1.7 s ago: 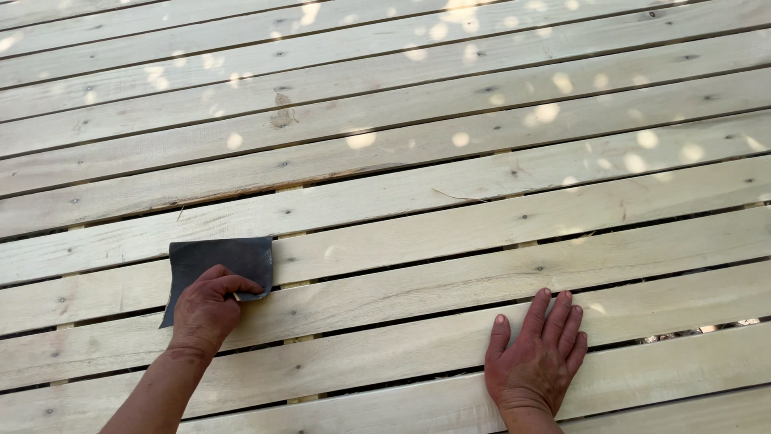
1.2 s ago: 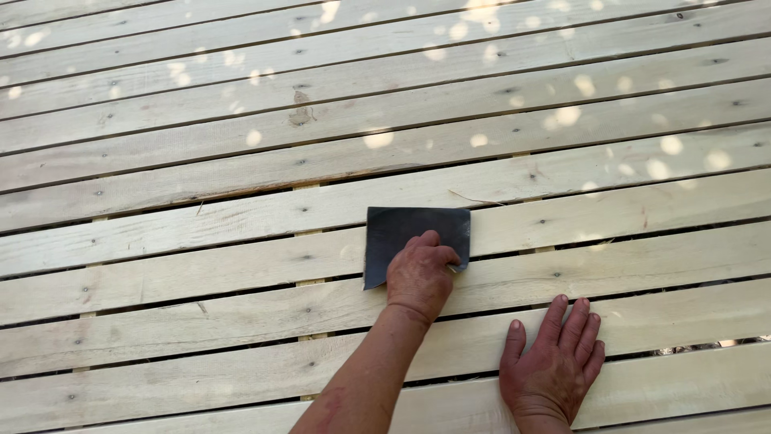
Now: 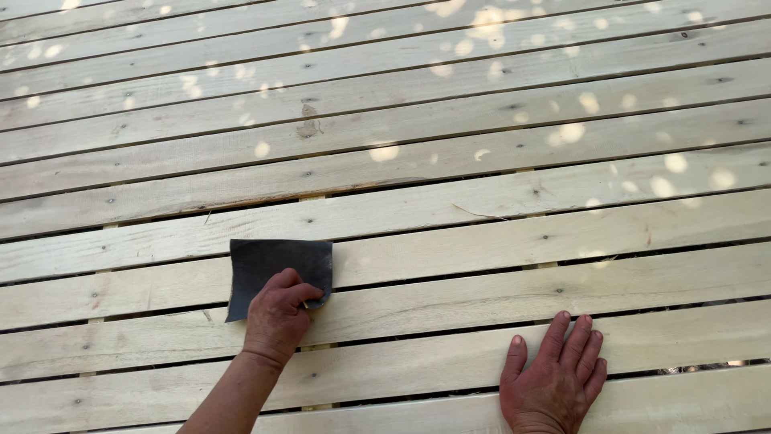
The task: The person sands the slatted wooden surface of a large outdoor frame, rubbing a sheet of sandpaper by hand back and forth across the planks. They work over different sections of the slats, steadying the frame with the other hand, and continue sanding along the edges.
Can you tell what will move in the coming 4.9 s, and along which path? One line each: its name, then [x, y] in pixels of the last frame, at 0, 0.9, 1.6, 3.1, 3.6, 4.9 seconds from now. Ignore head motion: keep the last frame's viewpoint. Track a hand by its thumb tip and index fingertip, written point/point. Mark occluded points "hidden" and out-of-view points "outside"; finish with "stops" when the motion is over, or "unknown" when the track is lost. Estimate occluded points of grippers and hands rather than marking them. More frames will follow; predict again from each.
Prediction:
dark gray sandpaper sheet: [279, 276] [251, 281] [388, 265] [320, 276] [286, 278] [242, 285]
left hand: [300, 303]/[319, 295] [276, 308]/[295, 296] [417, 289]/[428, 290] [342, 308]/[356, 296] [303, 309]/[321, 297] [263, 314]/[284, 302]

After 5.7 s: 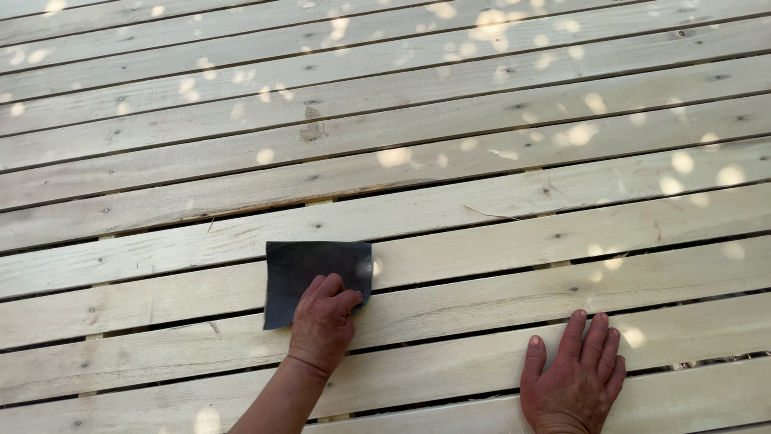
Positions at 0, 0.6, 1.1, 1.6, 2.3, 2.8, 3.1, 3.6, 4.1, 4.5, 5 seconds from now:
dark gray sandpaper sheet: [317, 281] [318, 279] [266, 290] [427, 259] [248, 333] [377, 370] [446, 369] [398, 370] [361, 374] [463, 360] [499, 349]
left hand: [342, 308]/[357, 301] [332, 308]/[351, 299] [292, 316]/[310, 305] [452, 291]/[465, 290] [292, 331]/[294, 297] [400, 405]/[417, 402] [476, 397]/[486, 395] [423, 389]/[437, 386] [387, 396]/[403, 389] [486, 383]/[500, 381] [527, 373]/[539, 372]
right hand: [534, 338]/[584, 312] [535, 339]/[586, 312] [534, 339]/[585, 313] [536, 339]/[586, 311] [524, 337]/[574, 309] [519, 333]/[568, 305] [519, 330]/[566, 302] [529, 331]/[554, 301] [618, 366]/[633, 331] [613, 370]/[630, 335] [605, 369]/[622, 333]

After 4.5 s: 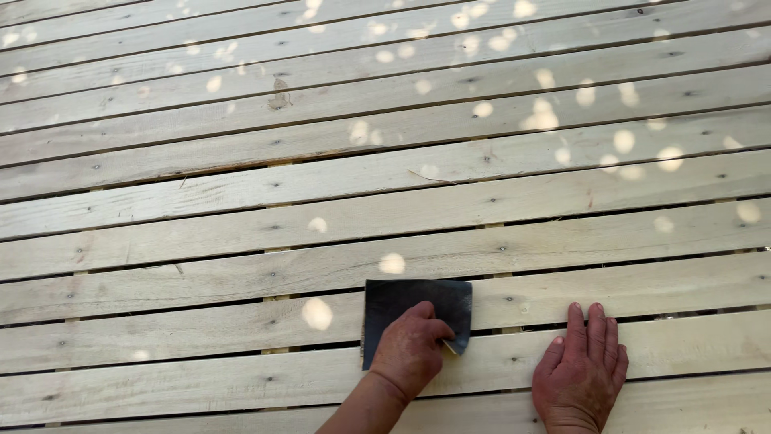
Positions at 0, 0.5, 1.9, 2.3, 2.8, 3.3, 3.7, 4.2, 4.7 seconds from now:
dark gray sandpaper sheet: [417, 321] [452, 314] [320, 380] [451, 368] [501, 355] [679, 334] [751, 321] outside outside
left hand: [436, 343]/[450, 341] [476, 335]/[487, 335] [340, 417]/[353, 406] [476, 402]/[489, 396] [526, 392]/[543, 390] [726, 369]/[733, 368] outside outside outside
right hand: [560, 338]/[579, 306] [553, 337]/[573, 304] [563, 333]/[582, 303] [564, 336]/[573, 305] [633, 352]/[628, 330] outside [753, 375]/outside outside outside

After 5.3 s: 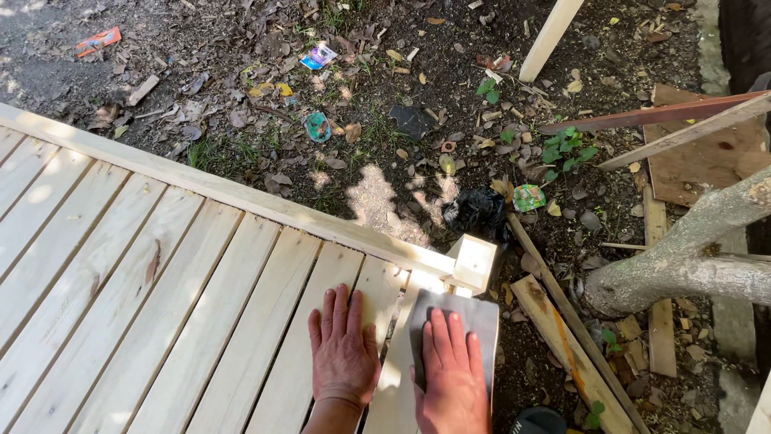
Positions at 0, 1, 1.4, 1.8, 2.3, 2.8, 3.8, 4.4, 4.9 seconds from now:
dark gray sandpaper sheet: [454, 338] [448, 321] [460, 371] [448, 425] [458, 374] [460, 391] [457, 385] [469, 329] [460, 356]
left hand: [369, 326]/[352, 292] [366, 322]/[352, 288] [412, 319]/[396, 280] [413, 320]/[395, 280] [415, 321]/[397, 281] [413, 321]/[398, 282] [348, 361]/[361, 324] [371, 408]/[371, 367] outside
right hand: [420, 378]/[434, 339] [417, 365]/[440, 331] [454, 362]/[458, 336] [444, 363]/[425, 342] [457, 356]/[430, 344] [439, 355]/[427, 327] [425, 410]/[413, 369] [434, 363]/[430, 327] [419, 392]/[414, 354]

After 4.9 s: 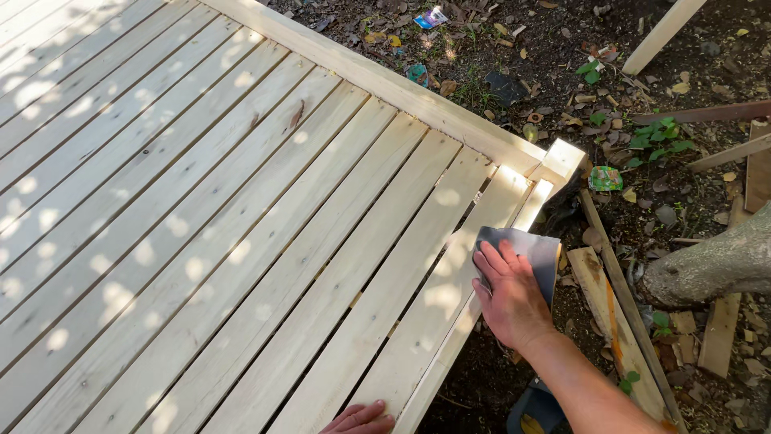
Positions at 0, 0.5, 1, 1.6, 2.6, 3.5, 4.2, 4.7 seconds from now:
dark gray sandpaper sheet: [516, 270] [498, 314] [465, 382] [460, 362] [466, 336] [440, 409] [470, 358] [492, 320]
left hand: outside/[390, 425] [341, 329]/[329, 294] [348, 332]/[336, 297] [344, 335]/[334, 301] [410, 310]/[418, 271] [403, 305]/[413, 271] [441, 286]/[446, 252] [473, 252]/[476, 219]
right hand: [471, 291]/[473, 262] [455, 343]/[458, 307] [420, 404]/[429, 362] [408, 374]/[440, 342] [429, 353]/[452, 324] [468, 367]/[459, 347] [494, 317]/[465, 299] [499, 294]/[476, 274]

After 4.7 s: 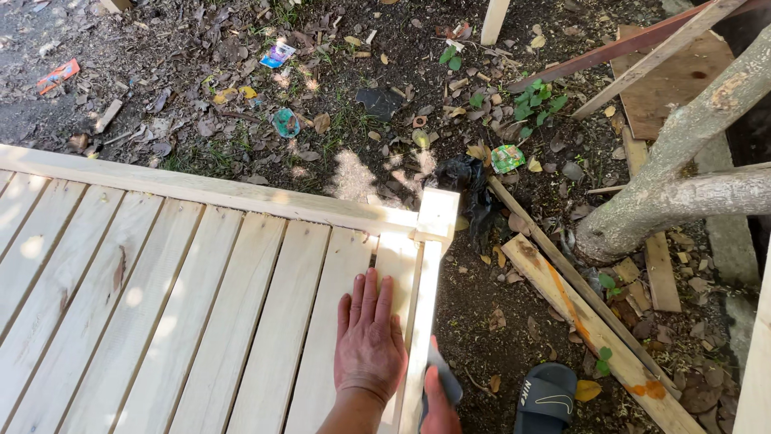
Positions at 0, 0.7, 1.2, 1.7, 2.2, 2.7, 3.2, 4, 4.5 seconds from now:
dark gray sandpaper sheet: [443, 377] [457, 296] [449, 324] [450, 270] [431, 379] outside outside [403, 402] outside
left hand: [394, 317]/[384, 277] [396, 324]/[386, 283] [397, 320]/[388, 281] [405, 317]/[413, 279] outside outside outside outside outside
right hand: [439, 347]/[412, 327] [441, 296]/[415, 285] [432, 312]/[436, 280] [423, 295]/[434, 252] [410, 425]/[402, 378] outside outside outside/[366, 421] outside

